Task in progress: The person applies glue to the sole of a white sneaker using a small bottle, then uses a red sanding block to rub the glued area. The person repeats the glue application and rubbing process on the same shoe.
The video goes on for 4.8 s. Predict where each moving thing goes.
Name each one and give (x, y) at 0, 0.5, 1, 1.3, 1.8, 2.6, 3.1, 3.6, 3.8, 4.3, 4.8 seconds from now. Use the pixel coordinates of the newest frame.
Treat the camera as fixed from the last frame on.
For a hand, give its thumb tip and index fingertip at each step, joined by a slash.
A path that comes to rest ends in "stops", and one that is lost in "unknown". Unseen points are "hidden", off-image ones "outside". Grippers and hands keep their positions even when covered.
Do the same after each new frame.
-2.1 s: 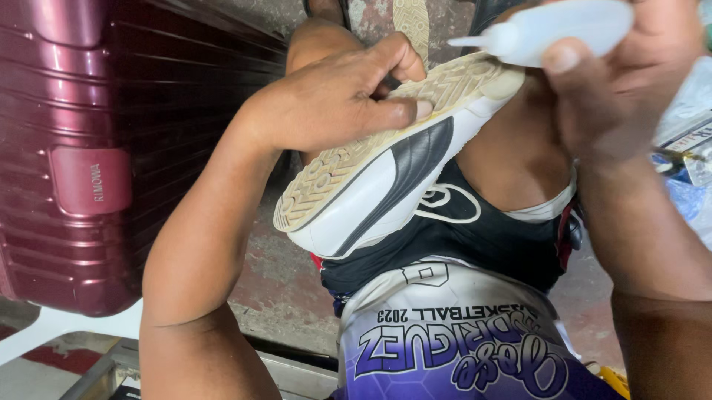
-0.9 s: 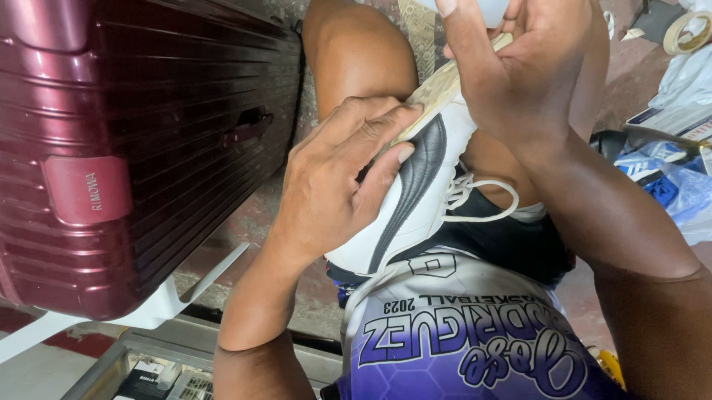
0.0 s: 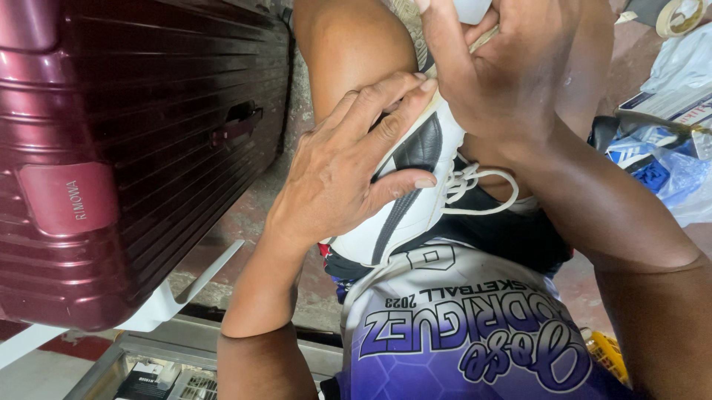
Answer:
white sneaker with black stripe: (418, 161) (416, 166) (417, 163) (416, 159) (422, 167) (409, 177) (409, 178) (456, 68) outside outside (578, 72)
small translucent glue bottle: (472, 9) (481, 11) (471, 15) (465, 11) outside (493, 6) (619, 44) (668, 59) (655, 46) (636, 69) hidden
left hand: (437, 184)/(423, 89) (421, 216)/(397, 121) (423, 207)/(408, 108) (431, 192)/(416, 96) (449, 192)/(402, 62) (298, 226)/(288, 190) (336, 243)/(321, 177) (390, 105)/(344, 49) outside outside outside
right hand: (456, 6)/(456, 19) (462, 10)/(472, 33) (457, 7)/(468, 37) (459, 13)/(460, 36) outside outside/(454, 14) (658, 0)/(646, 6) (677, 41)/(690, 53) (644, 42)/(661, 49) (657, 63)/(667, 65) outside

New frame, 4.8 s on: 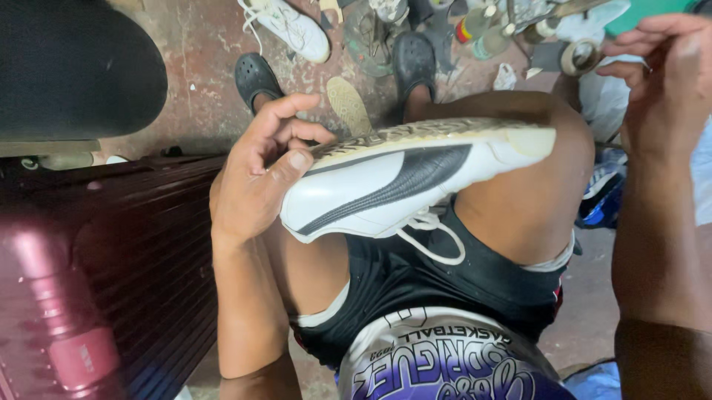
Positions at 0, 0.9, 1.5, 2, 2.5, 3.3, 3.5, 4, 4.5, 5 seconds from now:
white sneaker with black stripe: (406, 176) (344, 152) (364, 166) (356, 168) (359, 174) (362, 174) (370, 181) (374, 186) (385, 186) (390, 186)
left hand: (307, 155)/(311, 97) (323, 158)/(314, 146) (363, 163)/(366, 162) (350, 159)/(359, 158) (355, 169)/(364, 169) (361, 172)/(373, 174) (373, 181)/(381, 179) (379, 181)/(384, 180) (393, 195)/(396, 190) (395, 197)/(397, 191)
right hand: (694, 65)/(654, 48) (464, 232)/(413, 132) (432, 164)/(393, 142) (429, 165)/(391, 138) (422, 176)/(401, 141) (430, 172)/(408, 140) (431, 170)/(412, 127) (425, 169)/(407, 138) (431, 167)/(406, 127) (444, 168)/(416, 130)

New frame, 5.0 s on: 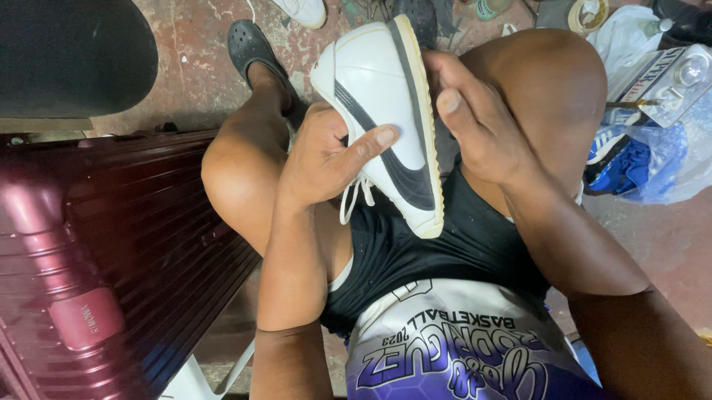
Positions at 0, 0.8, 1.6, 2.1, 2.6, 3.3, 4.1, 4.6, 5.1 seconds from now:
white sneaker with black stripe: (386, 124) (352, 126) (365, 108) (356, 100) (389, 125) (402, 144) (405, 141) (411, 139) (412, 139)
small translucent glue bottle: hidden hidden (532, 64) (563, 43) (616, 22) (547, 126) (520, 116) (521, 109) (523, 110)
left hand: (391, 133)/(394, 131) (328, 118)/(330, 118) (337, 87)/(337, 77) (327, 78)/(338, 75) (352, 81)/(373, 58) (375, 100)/(401, 84) (376, 95)/(397, 70) (383, 98)/(399, 65) (383, 94)/(401, 74)
right hand: (441, 94)/(412, 65) (587, 94)/(595, 43) (521, 71)/(536, 54) (544, 37)/(555, 27) (607, 27)/(624, 13) (547, 138)/(573, 105) (510, 122)/(541, 90) (507, 116)/(538, 86) (508, 114)/(542, 83)

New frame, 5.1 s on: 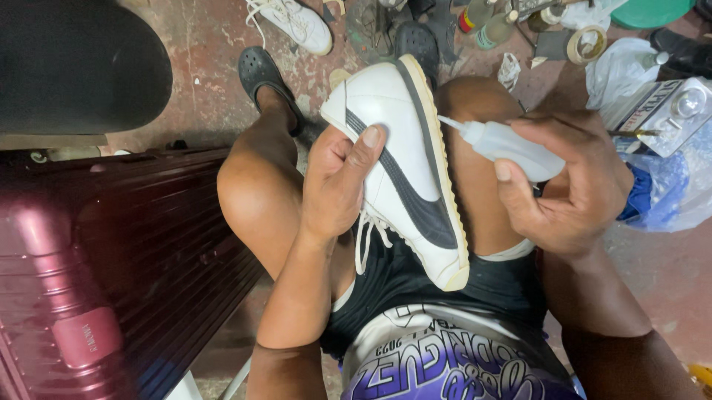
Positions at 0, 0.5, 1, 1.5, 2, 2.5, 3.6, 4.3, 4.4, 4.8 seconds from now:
left hand: (374, 130)/(393, 109) (375, 132)/(393, 108) (375, 130)/(394, 106) (375, 131)/(393, 105) (378, 131)/(395, 107) (376, 130)/(391, 101) (383, 128)/(405, 100) (379, 128)/(398, 105) (380, 130)/(400, 97) (375, 126)/(392, 102)

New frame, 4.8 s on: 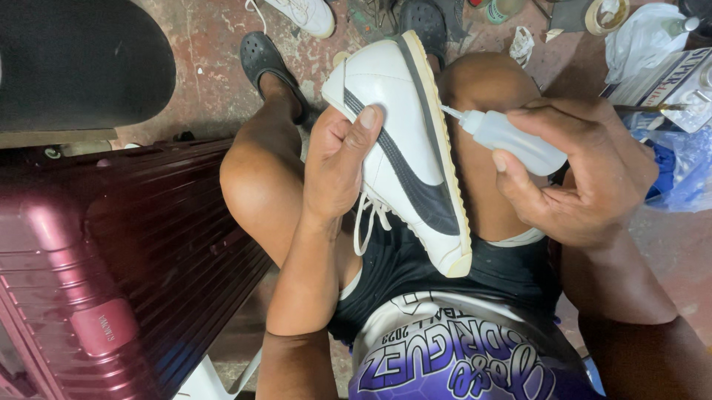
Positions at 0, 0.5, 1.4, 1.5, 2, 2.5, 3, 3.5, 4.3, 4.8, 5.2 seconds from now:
white sneaker with black stripe: (403, 153) (399, 152) (401, 156) (402, 158) (402, 158) (403, 158) (403, 157) (403, 154) (402, 154) (400, 171) (403, 184)
small translucent glue bottle: (512, 140) (511, 142) (512, 134) (512, 135) (510, 135) (512, 135) (511, 138) (514, 138) (513, 142) (546, 92) (490, 84)
left hand: (372, 112)/(390, 87) (369, 111)/(388, 91) (371, 117)/(393, 99) (371, 118)/(392, 98) (373, 118)/(393, 95) (374, 117)/(395, 98) (375, 118)/(394, 95) (376, 116)/(395, 95) (373, 115)/(395, 93) (348, 102)/(378, 83) (361, 105)/(395, 92)
right hand: (494, 142)/(527, 114) (491, 149)/(523, 120) (492, 144)/(528, 109) (494, 143)/(527, 108) (494, 146)/(527, 113) (494, 143)/(528, 109) (496, 144)/(528, 114) (497, 149)/(528, 116) (498, 153)/(526, 117) (527, 114)/(550, 67) (454, 104)/(467, 79)

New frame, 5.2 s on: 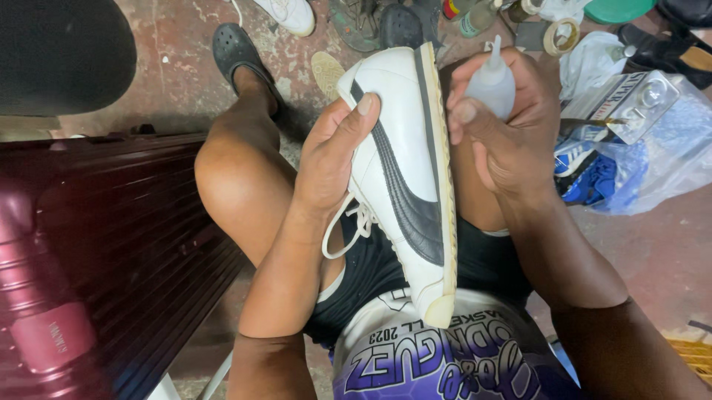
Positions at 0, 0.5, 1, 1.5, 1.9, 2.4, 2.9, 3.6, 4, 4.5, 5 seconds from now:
white sneaker with black stripe: (400, 183) (405, 174) (402, 162) (405, 158) (411, 163) (408, 159) (410, 158) (405, 162) (386, 155) (376, 147) (378, 150)
small translucent glue bottle: (491, 87) (487, 93) (478, 88) (474, 87) (494, 82) (486, 85) (483, 75) (495, 71) (470, 95) (453, 98) (452, 101)
left hand: (363, 101)/(394, 90) (376, 116)/(399, 80) (365, 109)/(393, 90) (361, 102)/(387, 80) (382, 121)/(406, 91) (387, 123)/(409, 95) (387, 121)/(408, 91) (384, 124)/(405, 99) (332, 94)/(364, 78) (328, 90)/(350, 70) (325, 90)/(347, 75)
right hand: (456, 104)/(468, 81) (449, 118)/(462, 95) (446, 111)/(457, 89) (439, 110)/(454, 79) (469, 102)/(469, 78) (454, 112)/(462, 87) (478, 87)/(462, 69) (479, 82)/(465, 66) (440, 120)/(449, 95) (419, 120)/(431, 100) (418, 120)/(430, 104)

